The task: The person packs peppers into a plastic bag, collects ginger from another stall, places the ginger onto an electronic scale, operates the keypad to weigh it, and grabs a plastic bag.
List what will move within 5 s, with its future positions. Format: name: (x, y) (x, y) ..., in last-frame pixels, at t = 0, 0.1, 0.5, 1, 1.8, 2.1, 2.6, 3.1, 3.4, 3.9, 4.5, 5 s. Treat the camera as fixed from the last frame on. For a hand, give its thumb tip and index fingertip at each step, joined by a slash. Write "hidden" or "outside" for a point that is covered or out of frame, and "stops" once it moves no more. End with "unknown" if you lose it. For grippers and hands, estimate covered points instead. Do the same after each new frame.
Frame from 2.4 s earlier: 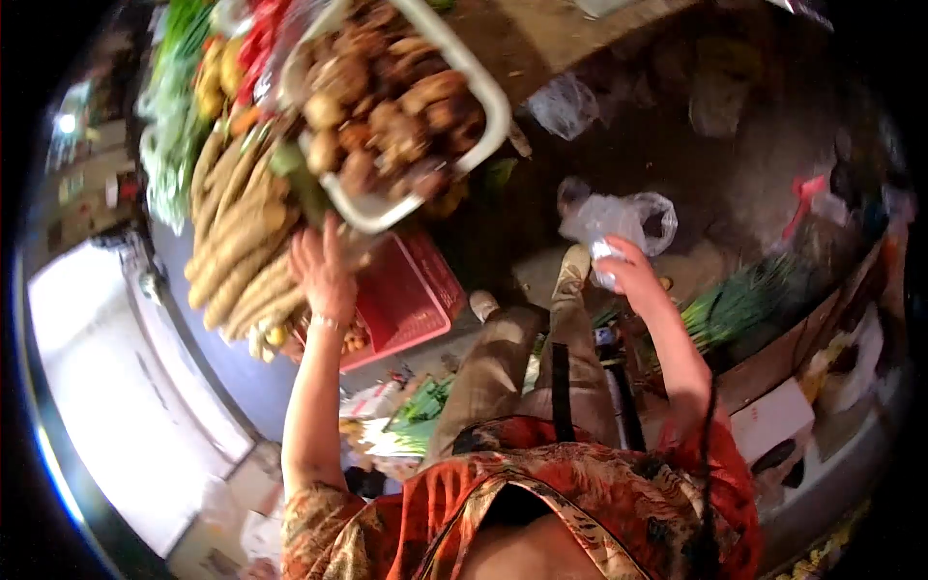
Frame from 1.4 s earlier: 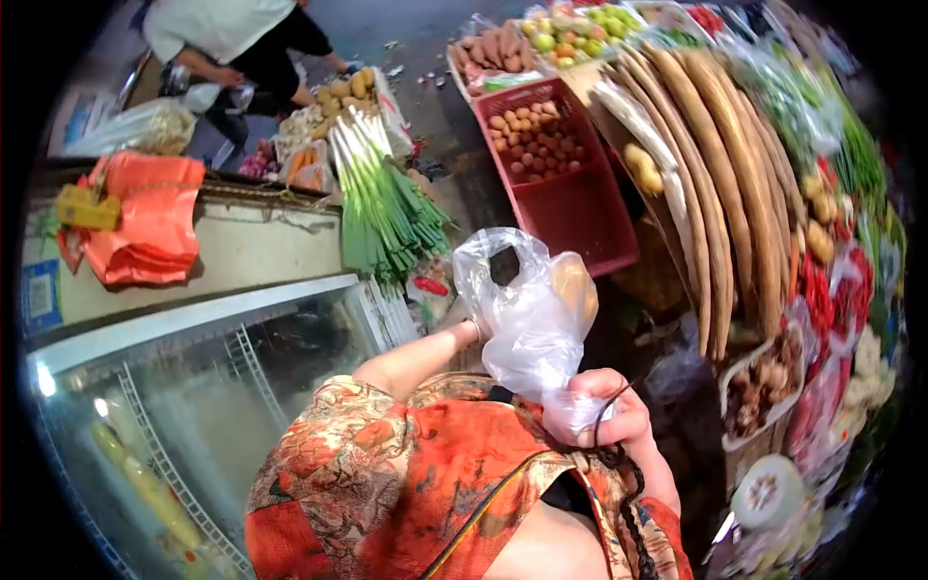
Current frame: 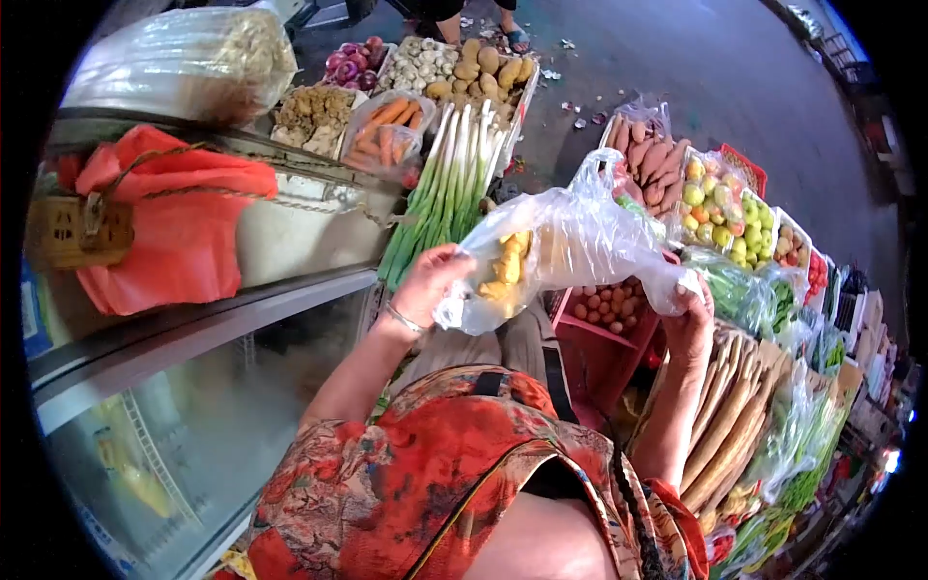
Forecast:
translucent white plastic bag: (568, 246) (582, 238) (576, 201) (518, 127) (436, 43) (448, 50) stops
large knobby yellow ginger root: (506, 271) (534, 259) (553, 211) (494, 117) hidden hidden hidden hidden hidden hidden hidden hidden
left hand: (471, 260)/(471, 259) (493, 256)/(488, 246) (498, 196)/(494, 175) (435, 60)/(440, 54) (406, 41)/(401, 30) (428, 143)/(427, 139) (425, 226)/(424, 220) (449, 230)/(446, 222) (450, 222)/(447, 213) (447, 229)/(442, 221) (451, 238)/(446, 230) (461, 234)/(457, 225)
right hand: (690, 282)/(688, 268) (700, 265)/(697, 255) (709, 231)/(701, 228) (627, 103)/(619, 110) (597, 223)/(594, 224) (615, 251)/(608, 252) (621, 268)/(614, 266) (662, 290)/(656, 286) (666, 304)/(660, 300) (661, 298)/(655, 291) (657, 308)/(652, 302) (658, 312)/(651, 306)

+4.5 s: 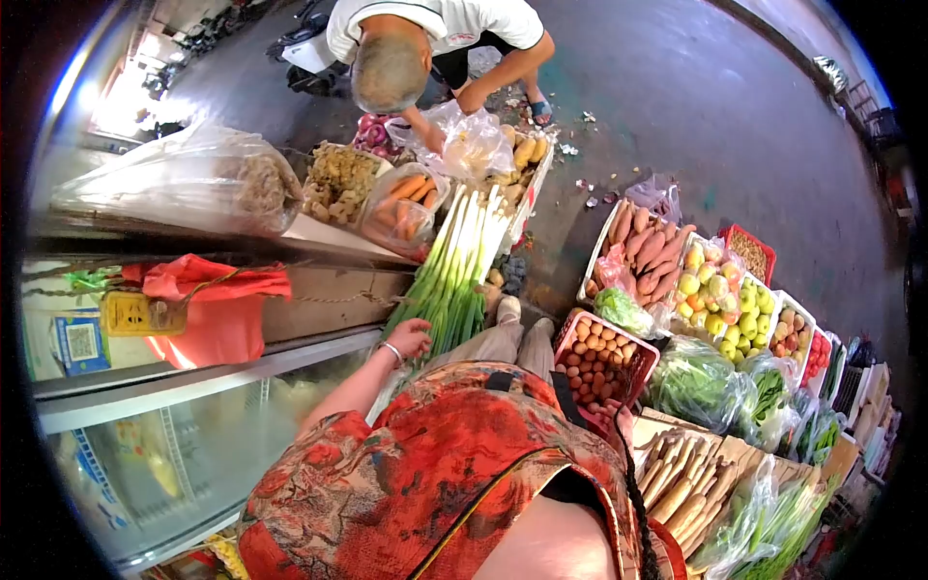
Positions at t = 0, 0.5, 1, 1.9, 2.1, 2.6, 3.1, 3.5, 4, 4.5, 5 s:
left hand: (431, 338)/(430, 327) (440, 335)/(440, 324) (441, 333)/(441, 323) (443, 335)/(444, 324) (443, 332)/(444, 322) (441, 312)/(444, 301) (436, 296)/(438, 289) (432, 293)/(434, 286) stops
right hand: (611, 408)/(609, 401) (614, 410)/(609, 403) (620, 403)/(610, 398) (619, 400)/(608, 398) (615, 403)/(609, 400) (605, 392)/(602, 388) (593, 370)/(593, 368) (585, 360)/(585, 357) stops

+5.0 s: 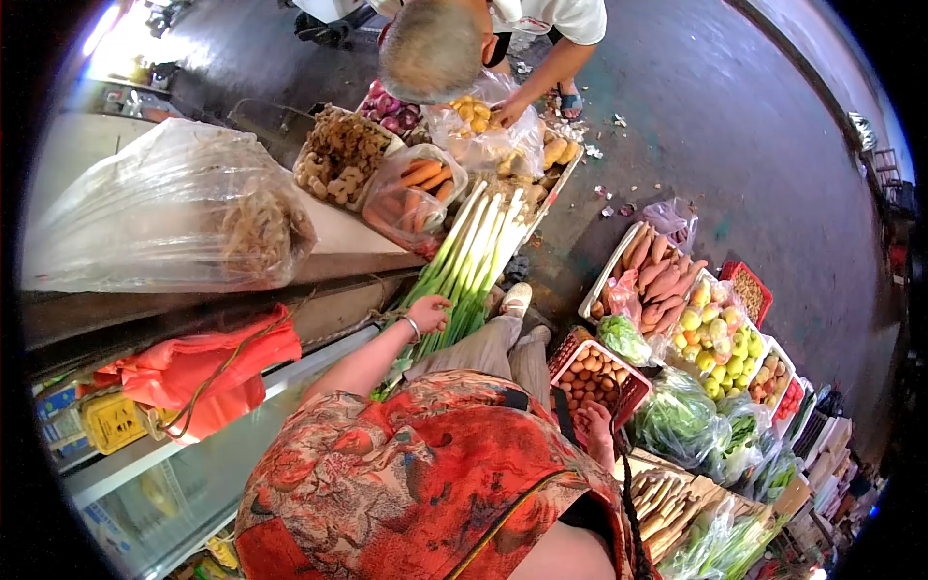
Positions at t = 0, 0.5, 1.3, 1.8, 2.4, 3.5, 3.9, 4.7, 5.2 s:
left hand: (444, 315)/(451, 305) (450, 318)/(451, 307) (455, 316)/(456, 305) (458, 310)/(462, 300) (461, 313)/(464, 302) (469, 323)/(472, 311) (471, 324)/(472, 314) (496, 174)/(486, 144) (511, 161)/(509, 138)
right hand: (591, 408)/(589, 402) (587, 411)/(586, 405) (586, 411)/(584, 406) (583, 410)/(582, 404) (584, 409)/(582, 403) (588, 414)/(586, 408) (589, 416)/(587, 409) (575, 429)/(573, 424) (555, 433)/(551, 429)

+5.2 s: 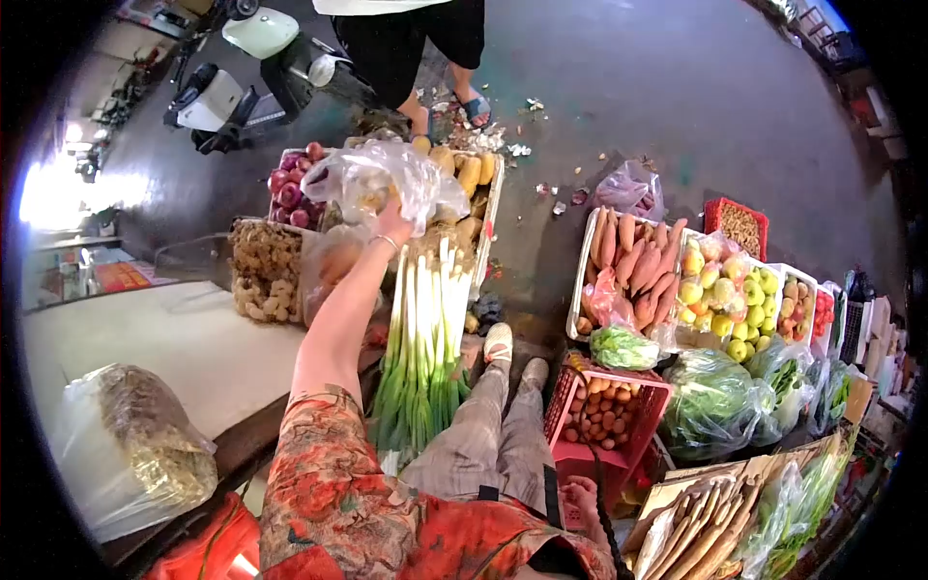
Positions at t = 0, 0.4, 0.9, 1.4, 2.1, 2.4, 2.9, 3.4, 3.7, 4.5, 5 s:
translucent white plastic bag: (384, 183) (362, 192) (516, 557) (696, 424) (633, 533) (656, 529) (664, 546) (610, 563) (563, 572) outside hidden
left hand: (410, 222)/(399, 197) (312, 158)/(312, 166) outside (602, 527)/(658, 476) (612, 571)/(625, 552) outside/(676, 569) (558, 486)/(576, 467) (543, 503)/(554, 482) (576, 535)/(583, 523) (547, 538)/(557, 525) (511, 484)/(522, 473)
right hand: (574, 486)/(569, 482) (582, 475)/(578, 469) (601, 455)/(681, 404) (670, 456)/(664, 438) (618, 543)/(660, 490) (634, 503)/(647, 471) (638, 551)/(633, 537) outside/(589, 577) outside outside (567, 568)/(564, 563)

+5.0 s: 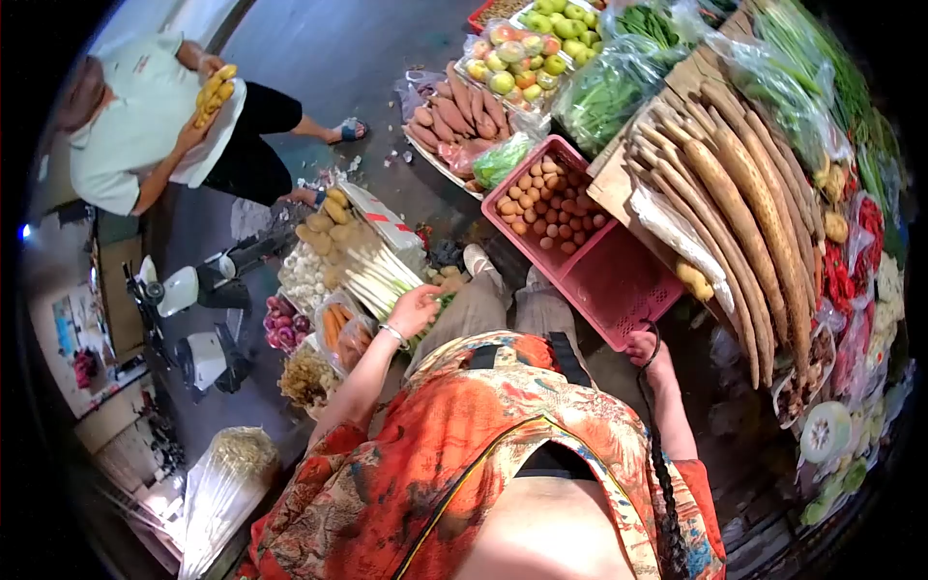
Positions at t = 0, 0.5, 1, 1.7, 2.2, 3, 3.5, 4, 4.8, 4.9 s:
large knobby yellow ginger root: (215, 94) (215, 94) (215, 94) (198, 145) (244, 69) outside outside outside hidden hidden
left hand: (437, 306)/(441, 292) (370, 298)/(372, 289) (251, 231)/(266, 221) (212, 164)/(217, 152) (245, 90)/(253, 87) outside outside outside unknown
right hand: (640, 336)/(636, 335) (599, 280)/(595, 277) (581, 213)/(578, 212) (436, 144)/(439, 148) (427, 60)/(429, 62) (386, 48)/(386, 48) outside outside outside outside

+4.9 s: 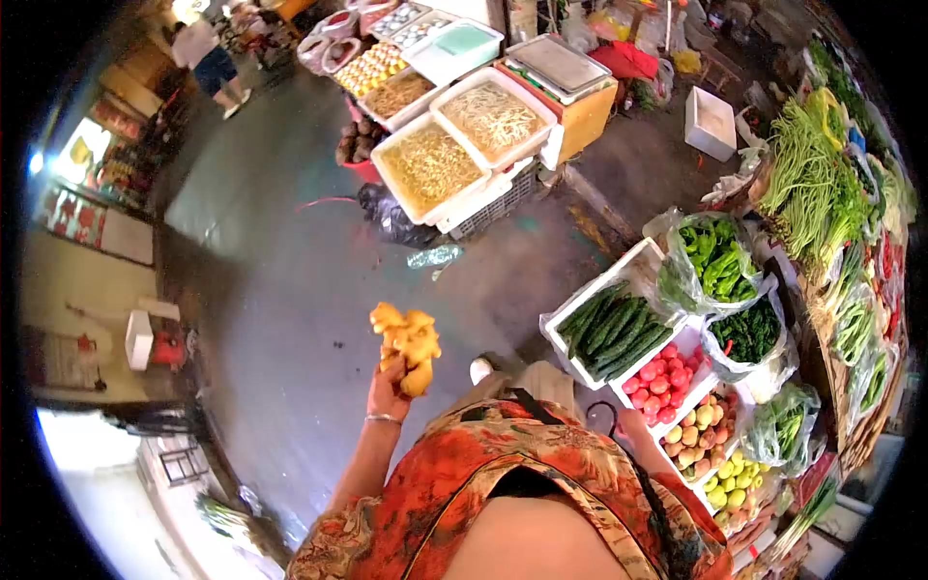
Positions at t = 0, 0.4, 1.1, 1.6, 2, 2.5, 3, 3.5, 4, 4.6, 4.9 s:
large knobby yellow ginger root: (409, 342) (480, 206) (556, 73) stops
left hand: (396, 357)/(402, 348) (470, 205)/(478, 205) (554, 60)/(557, 64) (567, 61)/(561, 63) (601, 80)/(601, 80) (639, 58)/(638, 58) (634, 51)/(629, 55) (652, 64)/(651, 69) (685, 84)/(684, 88) (691, 51)/(690, 52) (707, 47)/(703, 49)
right hand: (615, 428)/(620, 431) (616, 377)/(615, 380) (651, 260)/(636, 258) (642, 226)/(638, 230) (688, 164)/(682, 167) (721, 114)/(717, 116) (676, 63)/(673, 66) (667, 42)/(671, 46) (662, 41)/(664, 45) (647, 24)/(651, 31) (644, 24)/(649, 34)

